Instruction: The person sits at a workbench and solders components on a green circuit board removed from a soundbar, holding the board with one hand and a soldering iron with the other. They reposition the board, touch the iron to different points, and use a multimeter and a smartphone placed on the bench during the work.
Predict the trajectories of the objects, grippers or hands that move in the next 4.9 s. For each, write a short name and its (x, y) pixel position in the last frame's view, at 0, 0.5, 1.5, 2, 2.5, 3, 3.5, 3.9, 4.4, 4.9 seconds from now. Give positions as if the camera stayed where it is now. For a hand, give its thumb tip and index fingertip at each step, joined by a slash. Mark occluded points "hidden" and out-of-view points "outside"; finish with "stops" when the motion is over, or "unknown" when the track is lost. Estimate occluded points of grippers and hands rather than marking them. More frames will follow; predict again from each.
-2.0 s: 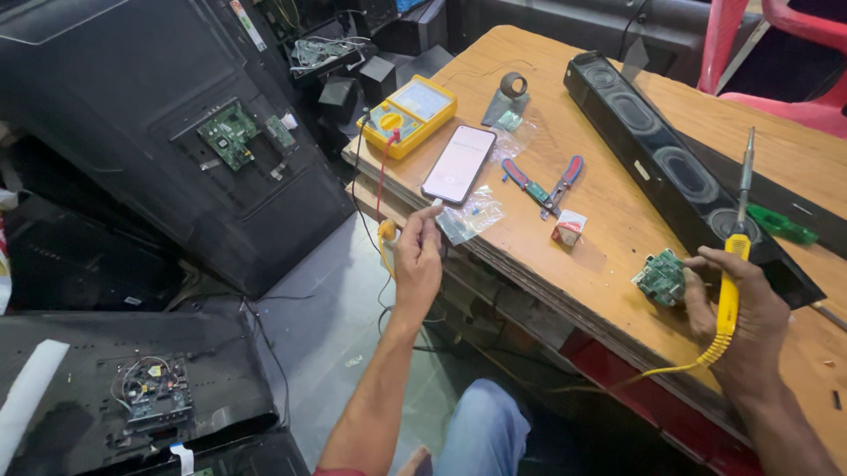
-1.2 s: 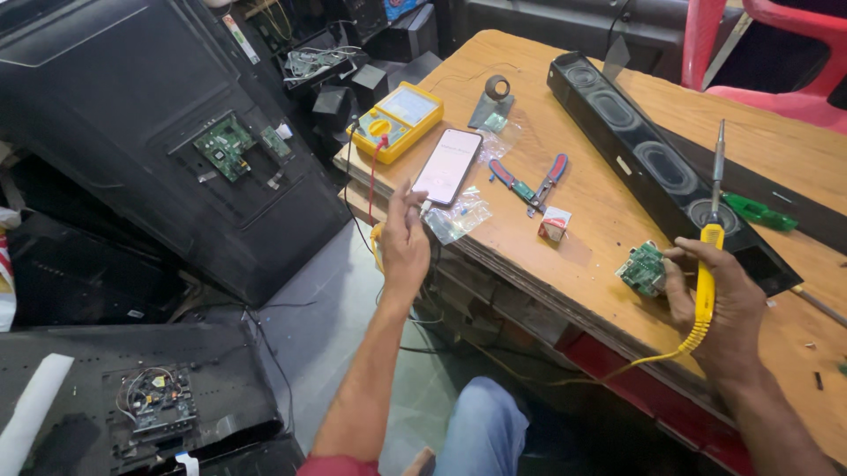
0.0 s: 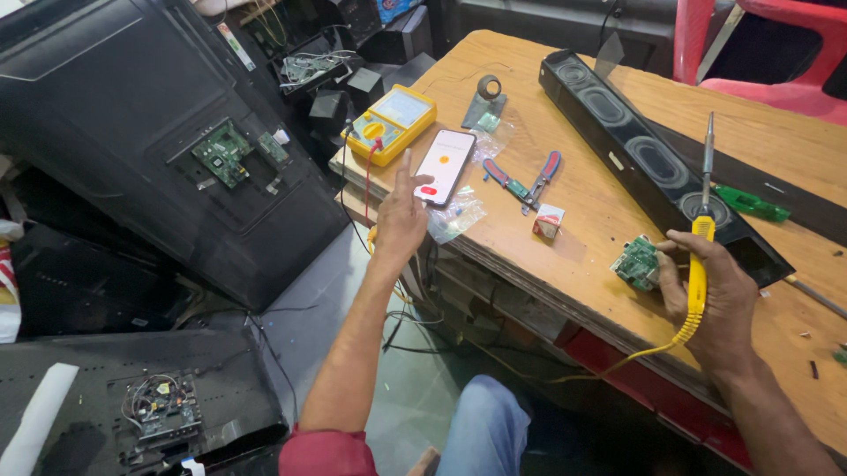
yellow soldering iron: (703, 230) (707, 229) (733, 242) (738, 239) (738, 240) (737, 241) (740, 240) (741, 239) (731, 241) (722, 251)
small green circuit board: (638, 263) (640, 263) (655, 287) (653, 288) (654, 288) (653, 288) (656, 288) (660, 289) (655, 286) (640, 284)
left hand: (414, 194)/(406, 138) (432, 195)/(435, 154) (636, 317)/(649, 244) (640, 324)/(643, 255) (645, 327)/(643, 259) (640, 323)/(643, 253) (642, 321)/(645, 255) (648, 323)/(647, 256) (641, 318)/(648, 257) (619, 303)/(611, 239)
right hand: (660, 261)/(673, 234) (665, 259)/(679, 235) (684, 275)/(702, 249) (691, 271)/(710, 248) (692, 270)/(709, 247) (692, 269)/(708, 247) (694, 269)/(712, 248) (696, 270)/(715, 250) (690, 274)/(706, 250) (674, 285)/(694, 258)

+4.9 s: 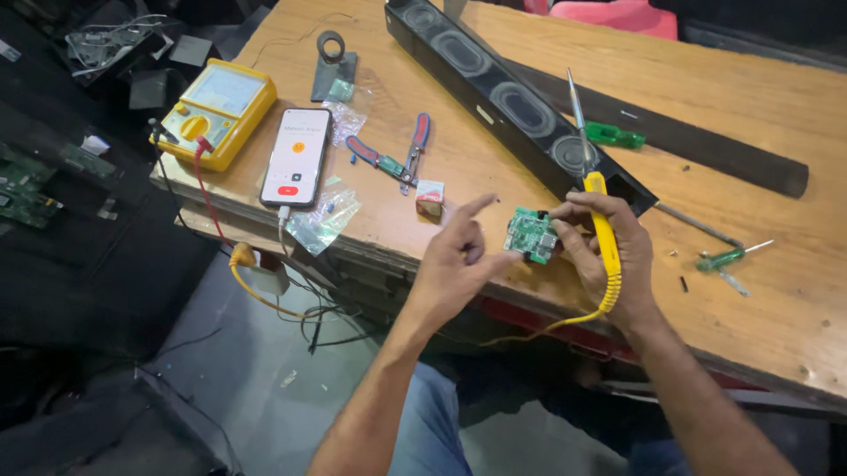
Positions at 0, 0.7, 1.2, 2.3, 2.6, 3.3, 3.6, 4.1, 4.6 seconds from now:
yellow soldering iron: (596, 186) (592, 193) (594, 194) (627, 249) (628, 252) (611, 247) (608, 246) (587, 228) (568, 232)
small green circuit board: (531, 235) (529, 246) (533, 246) (552, 263) (551, 265) (539, 260) (538, 260) (528, 259) (517, 265)
small yellow screwdriver: hidden hidden (486, 310) (507, 277) (507, 276) (489, 246) (481, 231) stops
left hand: (515, 261)/(495, 196) (469, 313)/(472, 277) (512, 290)/(501, 262) (520, 272)/(535, 262) (519, 273)/(533, 260) (484, 231)/(484, 203) (513, 270)/(497, 227) (526, 296)/(520, 266) (508, 289)/(507, 259)
right hand: (560, 229)/(572, 199) (554, 235)/(569, 204) (559, 234)/(571, 205) (581, 283)/(598, 259) (578, 287)/(596, 262) (567, 273)/(580, 256) (564, 273)/(578, 254) (547, 261)/(562, 238) (533, 265)/(541, 244)

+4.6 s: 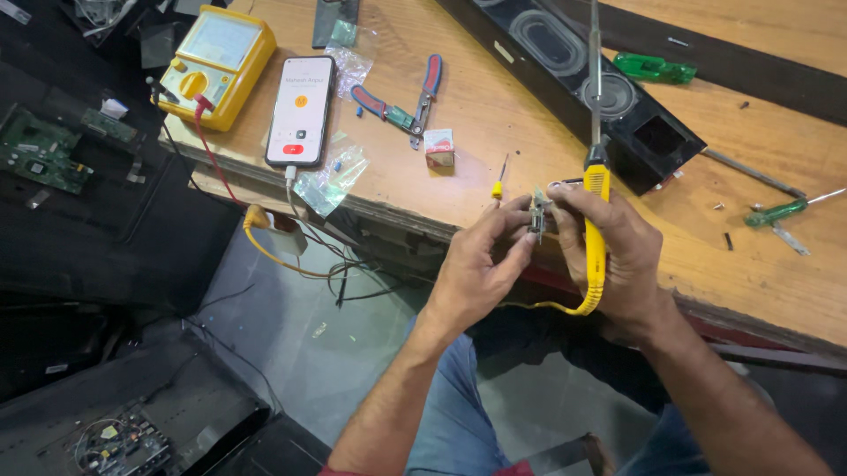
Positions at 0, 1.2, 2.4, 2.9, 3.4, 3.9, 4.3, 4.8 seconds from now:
yellow soldering iron: (597, 176) (703, 234) (757, 381) (730, 388) (718, 391) (721, 398) (718, 393) (711, 389)
small green circuit board: (539, 214) (512, 206) (584, 224) (577, 223) (596, 233) (605, 244) (605, 247) (608, 253)
black plastic end cap: (555, 180) (555, 180) hidden (624, 221) (645, 225) (659, 237) (661, 243) hidden
left hand: (528, 241)/(529, 209) (493, 231)/(499, 175) (603, 191)/(590, 187) (584, 259)/(589, 197) (578, 263)/(610, 196) (591, 270)/(614, 219) (589, 277)/(619, 222) (591, 281)/(624, 230)
right hand: (557, 214)/(565, 191) (716, 289)/(719, 222) (750, 387)/(752, 363) (730, 390)/(727, 371) (708, 395)/(722, 375) (717, 405)/(731, 385) (714, 400)/(726, 381) (710, 396)/(719, 376)

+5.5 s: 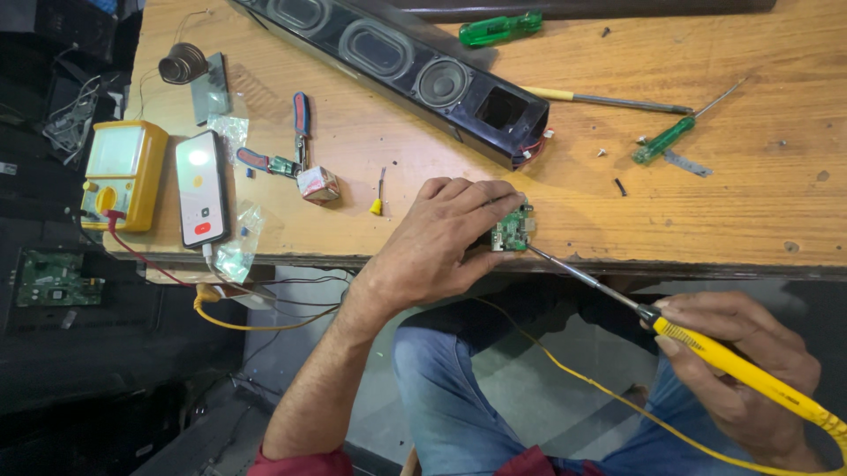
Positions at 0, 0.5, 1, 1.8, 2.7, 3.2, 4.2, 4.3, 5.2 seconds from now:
yellow soldering iron: (668, 328) (665, 329) (649, 341) (602, 370) (594, 369) (609, 348) (616, 289) (617, 288) (581, 294)
small green circuit board: (512, 227) (512, 228) (510, 228) (512, 223) (511, 225) (508, 209) (495, 153) (493, 154) (494, 163)
black plastic end cap: hidden hidden hidden (478, 232) (479, 233) (476, 224) (466, 173) (464, 174) (464, 182)
left hand: (506, 261)/(520, 200) (508, 261)/(520, 201) (506, 263)/(518, 202) (506, 253)/(520, 195) (505, 257)/(519, 198) (504, 239)/(515, 176) (495, 182)/(494, 106) (496, 184)/(488, 112) (491, 189)/(490, 129)
right hand: (667, 335)/(669, 311) (657, 341)/(665, 308) (640, 356)/(648, 319) (600, 394)/(582, 374) (584, 391)/(568, 368) (585, 371)/(589, 341) (616, 283)/(619, 264) (612, 286)/(620, 267) (572, 296)/(575, 284)

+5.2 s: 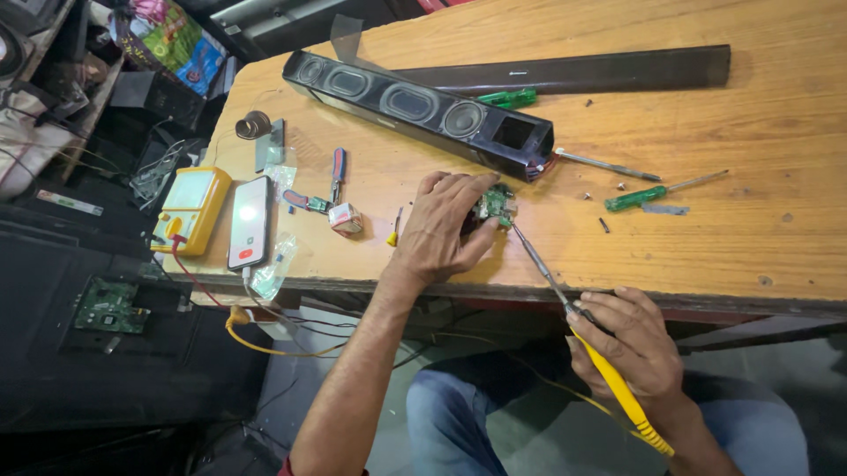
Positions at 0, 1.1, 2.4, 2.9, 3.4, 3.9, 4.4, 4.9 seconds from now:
yellow soldering iron: (580, 329) (581, 333) (574, 339) (563, 336) stops
right hand: (572, 333)/(572, 318) (573, 339)/(568, 319) (564, 345)/(559, 323) (559, 361)/(549, 331) (557, 360)/(547, 332) (563, 359)/(549, 332) (548, 370)/(534, 338) (555, 363)/(543, 334)

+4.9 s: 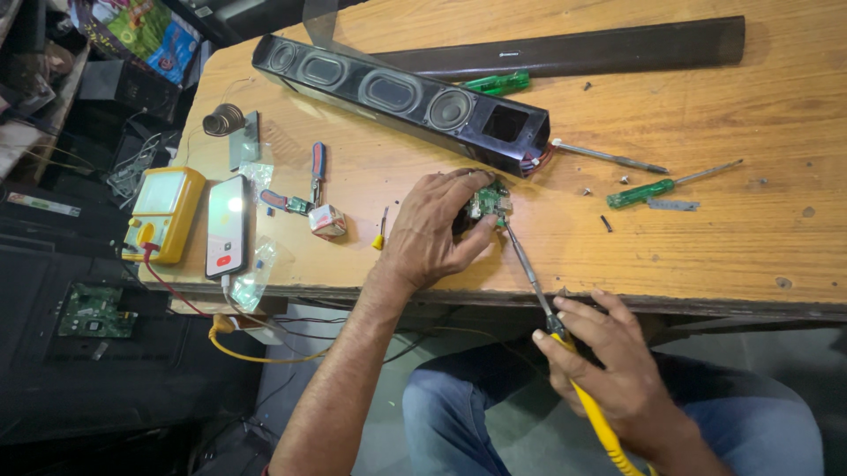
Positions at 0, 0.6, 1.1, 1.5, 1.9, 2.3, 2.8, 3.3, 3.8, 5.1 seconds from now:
yellow soldering iron: (562, 341) (584, 336) (582, 336) (582, 339) (581, 340) (578, 339) (573, 336) (578, 336) (624, 329) (775, 262)
black plastic end cap: (463, 219) (463, 220) (461, 221) (461, 220) (462, 221) (461, 220) (461, 221) (462, 221) (466, 218) (448, 202)
left hand: (492, 224)/(485, 179) (492, 224)/(488, 179) (491, 224)/(484, 177) (491, 222)/(487, 178) (491, 223)/(485, 179) (491, 222)/(484, 178) (492, 221)/(484, 179) (493, 223)/(487, 179) (493, 228)/(495, 167) (341, 218)/(337, 197)
right hand: (554, 365)/(541, 337) (572, 343)/(571, 316) (571, 342)/(568, 318) (570, 341)/(562, 320) (569, 344)/(563, 320) (566, 339)/(559, 323) (561, 343)/(555, 325) (564, 335)/(558, 318) (622, 328)/(629, 305) outside/(759, 266)

